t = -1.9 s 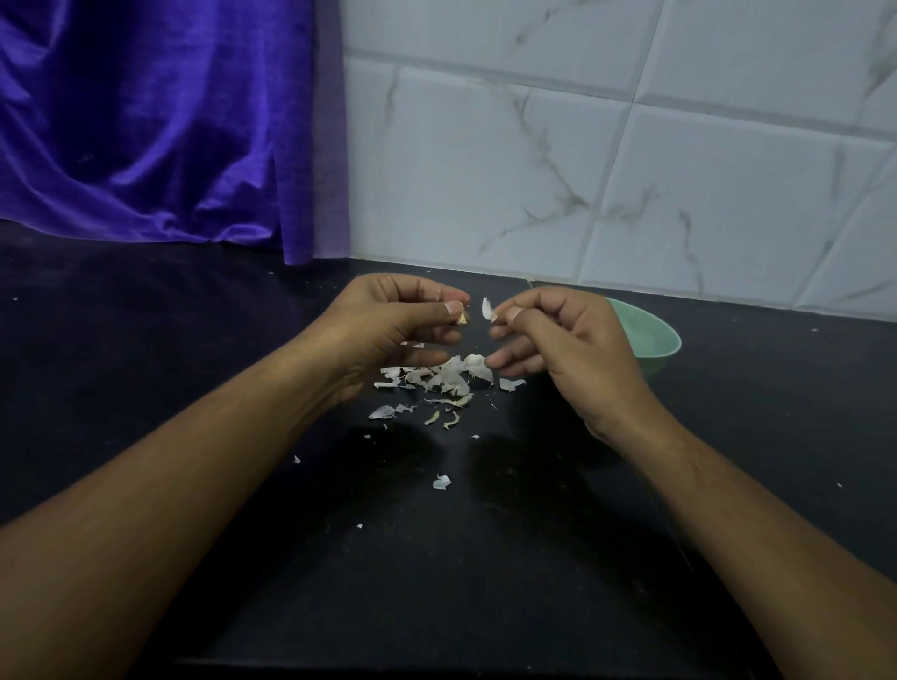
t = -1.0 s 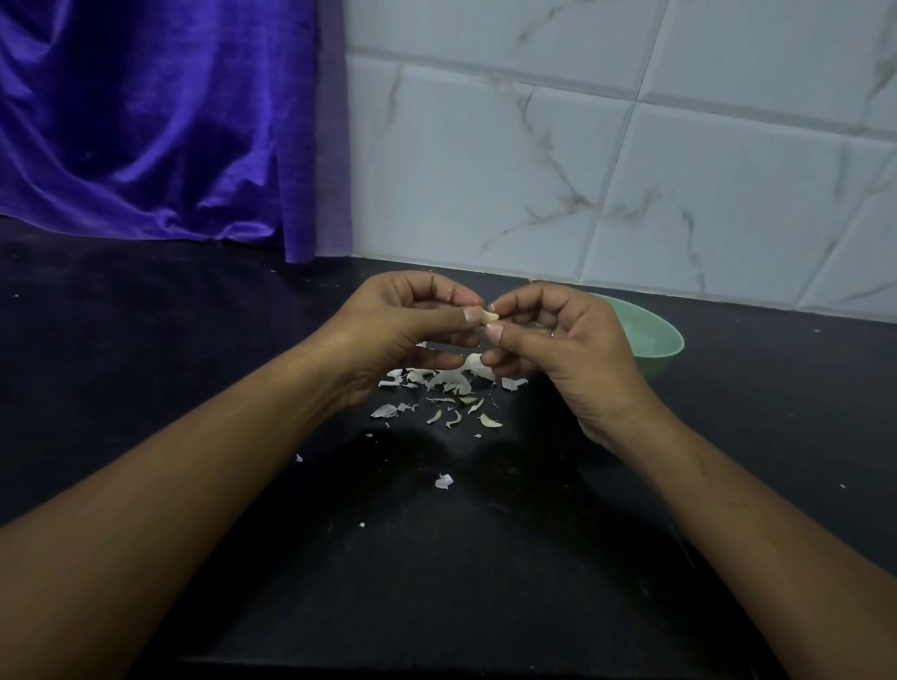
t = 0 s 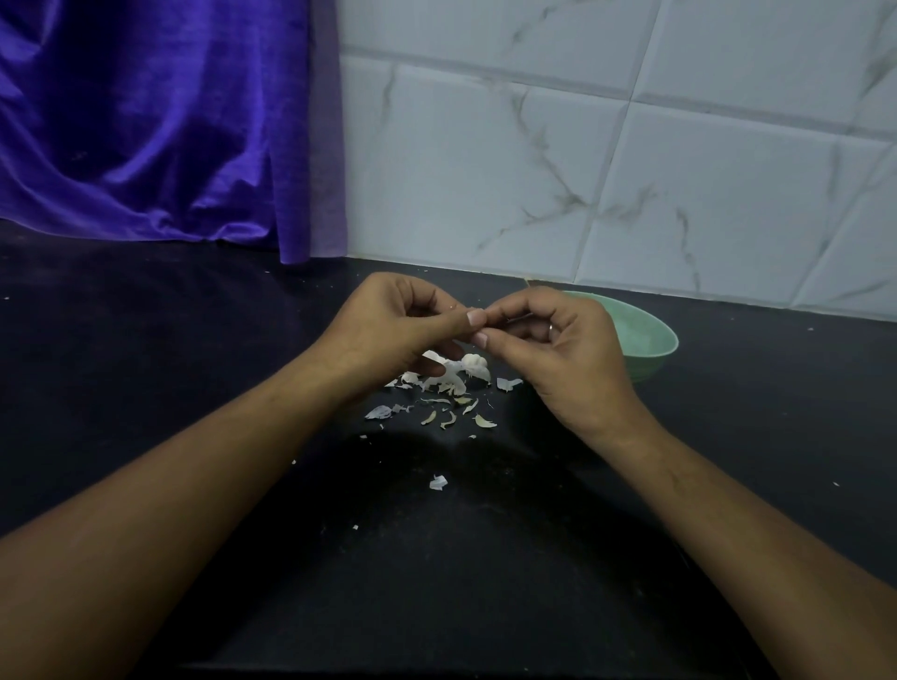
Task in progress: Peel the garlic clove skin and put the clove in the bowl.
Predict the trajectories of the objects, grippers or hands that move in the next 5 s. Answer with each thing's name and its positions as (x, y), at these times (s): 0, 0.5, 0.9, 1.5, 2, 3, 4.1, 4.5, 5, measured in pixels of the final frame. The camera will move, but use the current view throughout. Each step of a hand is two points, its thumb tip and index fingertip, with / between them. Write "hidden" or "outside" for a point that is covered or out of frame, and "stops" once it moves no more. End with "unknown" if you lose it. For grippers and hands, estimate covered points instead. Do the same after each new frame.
small garlic clove: (475, 317) (481, 322) (478, 325) (489, 323) (486, 324) (496, 295) (484, 316) (482, 317) (478, 323)
right hand: (480, 337)/(483, 322) (482, 334)/(489, 321) (479, 338)/(485, 327) (484, 333)/(491, 321) (488, 331)/(491, 326) (497, 307)/(497, 297) (488, 320)/(486, 313) (488, 323)/(492, 311) (482, 331)/(489, 318)

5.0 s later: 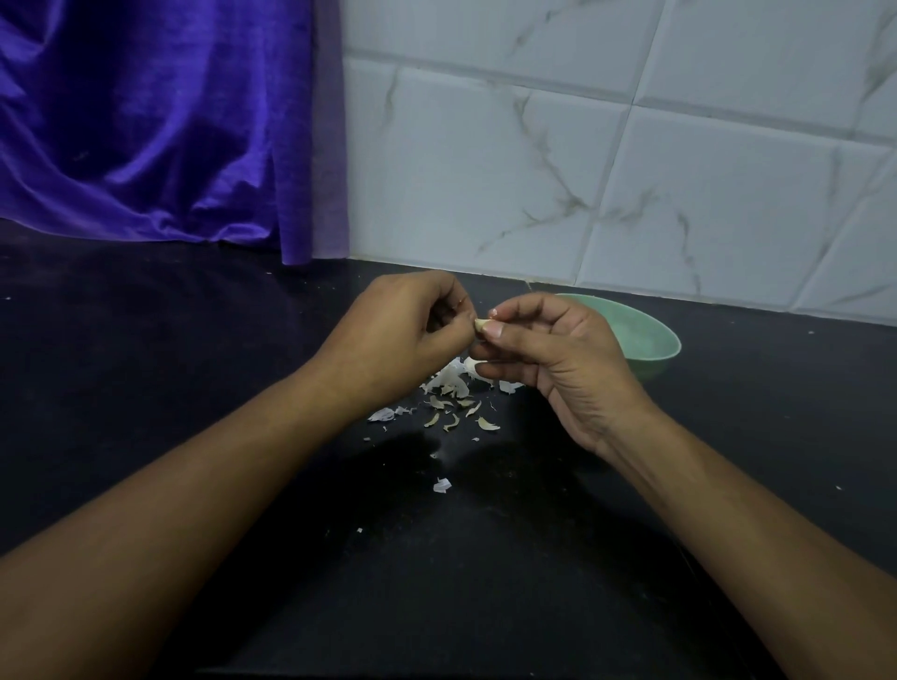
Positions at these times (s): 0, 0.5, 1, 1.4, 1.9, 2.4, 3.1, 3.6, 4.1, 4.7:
small garlic clove: (482, 325) (484, 314) (500, 301) (497, 309) (486, 313) (483, 315) (497, 311) (499, 311) (494, 313) (488, 318)
left hand: (467, 317)/(468, 328) (476, 312)/(470, 330) (459, 311)/(459, 325) (472, 326)/(454, 327) (446, 311)/(473, 328) (472, 319)/(471, 321) (448, 306)/(469, 321) (471, 318)/(472, 310) (467, 318)/(468, 313) (474, 314)/(475, 322)
right hand: (486, 334)/(493, 320) (494, 323)/(486, 313) (508, 303)/(493, 302) (506, 310)/(496, 303) (497, 320)/(494, 310) (493, 321)/(493, 315) (498, 325)/(490, 309) (496, 325)/(494, 311) (492, 327)/(495, 311) (490, 335)/(495, 319)

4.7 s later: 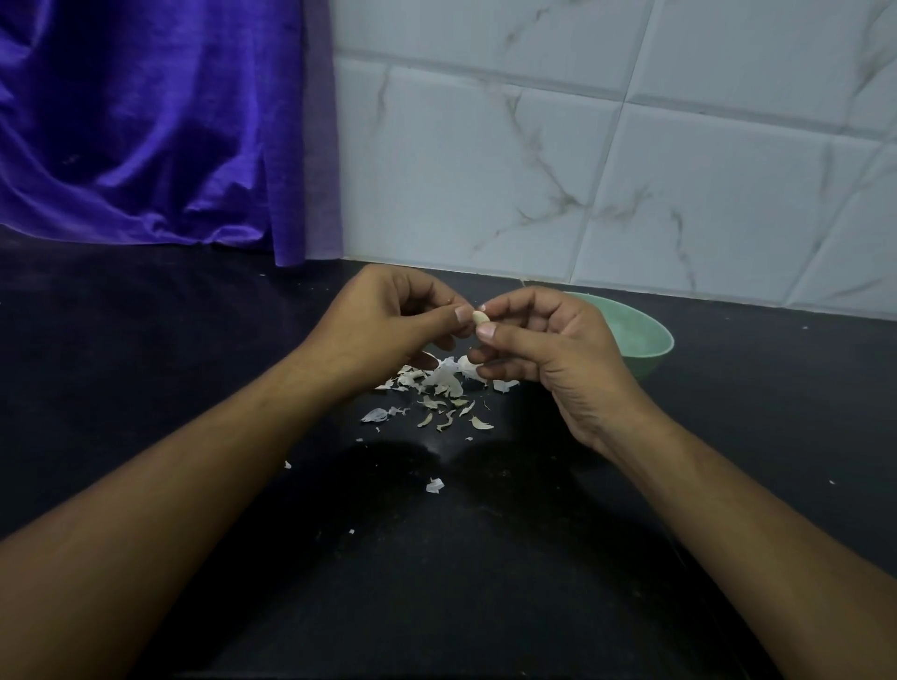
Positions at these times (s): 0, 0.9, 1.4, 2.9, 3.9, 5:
small garlic clove: (479, 317) (473, 321) (495, 296) (480, 310) (483, 315) (479, 318)
right hand: (482, 334)/(487, 318) (475, 338)/(476, 328) (492, 312)/(488, 300) (484, 325)/(487, 308) (491, 318)/(487, 305) (479, 344)/(483, 321)

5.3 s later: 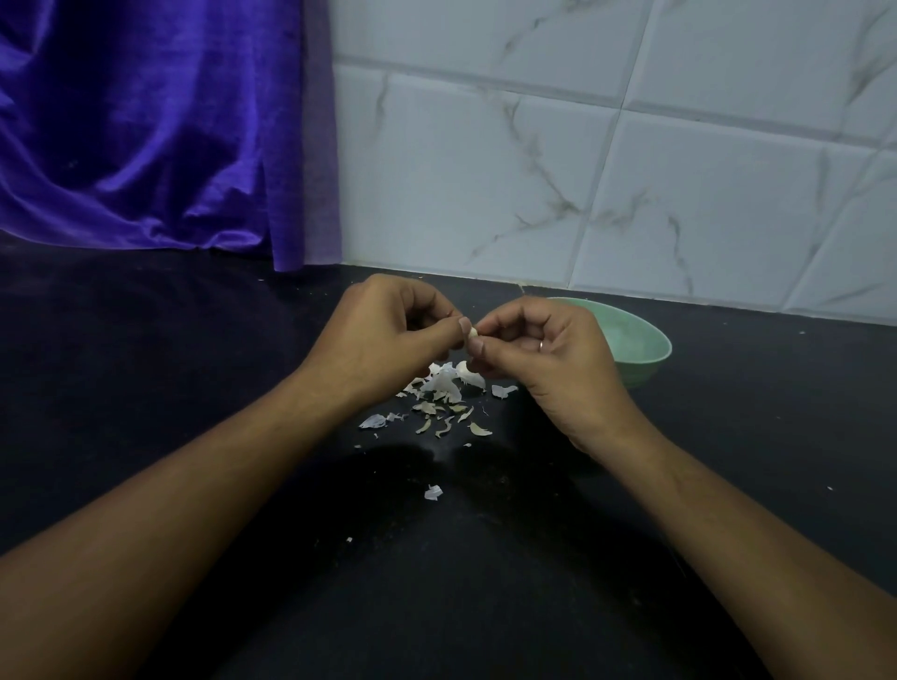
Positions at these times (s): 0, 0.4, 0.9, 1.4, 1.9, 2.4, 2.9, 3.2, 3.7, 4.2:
small garlic clove: (472, 332) (472, 335) (495, 302) (479, 318) stops
right hand: (475, 343)/(481, 335) (470, 346)/(476, 339) (496, 315)/(500, 305) (483, 332)/(484, 324) (480, 334)/(481, 327) (480, 337)/(480, 331) (483, 338)/(482, 329) (482, 338)/(482, 332) (482, 338)/(480, 330) (478, 334)/(476, 327)

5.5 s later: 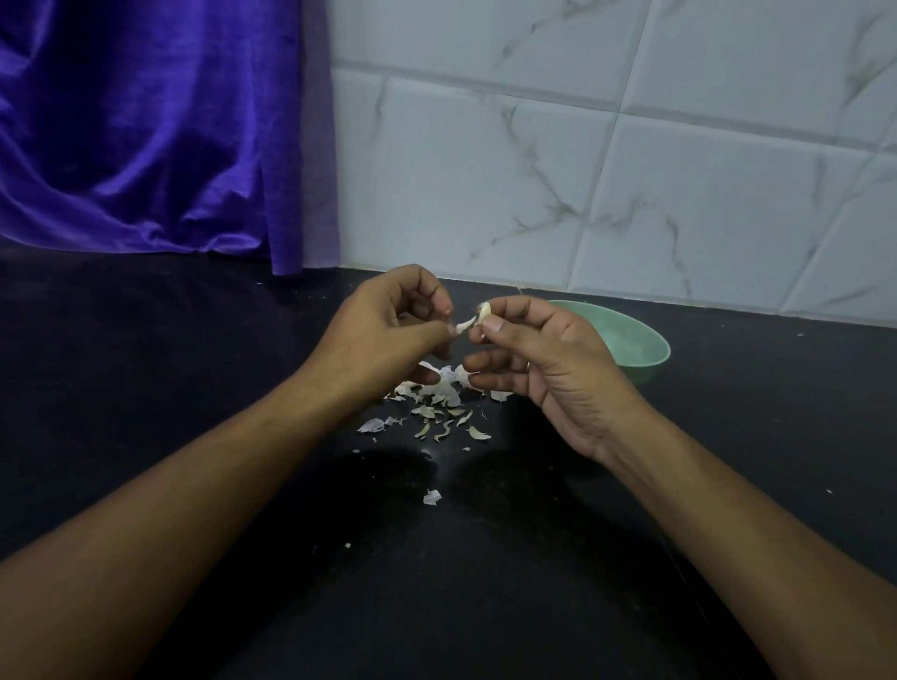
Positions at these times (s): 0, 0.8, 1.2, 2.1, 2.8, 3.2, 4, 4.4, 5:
left hand: (450, 330)/(446, 321) (465, 320)/(464, 328) (462, 322)/(460, 330) (470, 330)/(471, 323) (477, 320)/(472, 318) (473, 320)/(472, 313) (470, 322)/(461, 314) stops

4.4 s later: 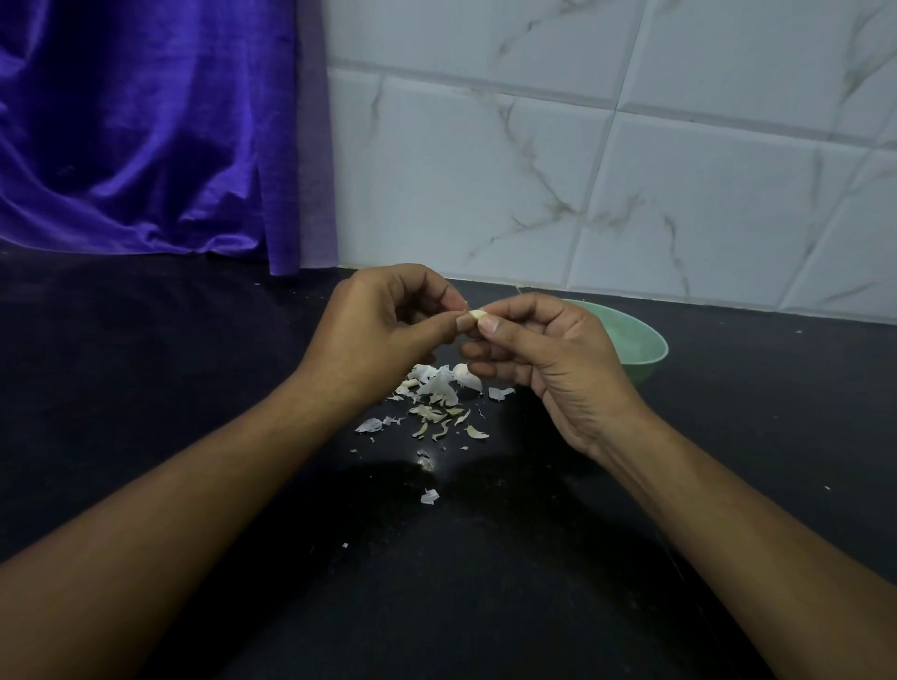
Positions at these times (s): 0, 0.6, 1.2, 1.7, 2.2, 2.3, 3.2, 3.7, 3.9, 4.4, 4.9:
right hand: (484, 328)/(480, 321) (483, 327)/(481, 321) (483, 327)/(481, 323) (493, 312)/(493, 307) (494, 312)/(494, 309) (494, 314)/(494, 310) (484, 331)/(480, 324) stops

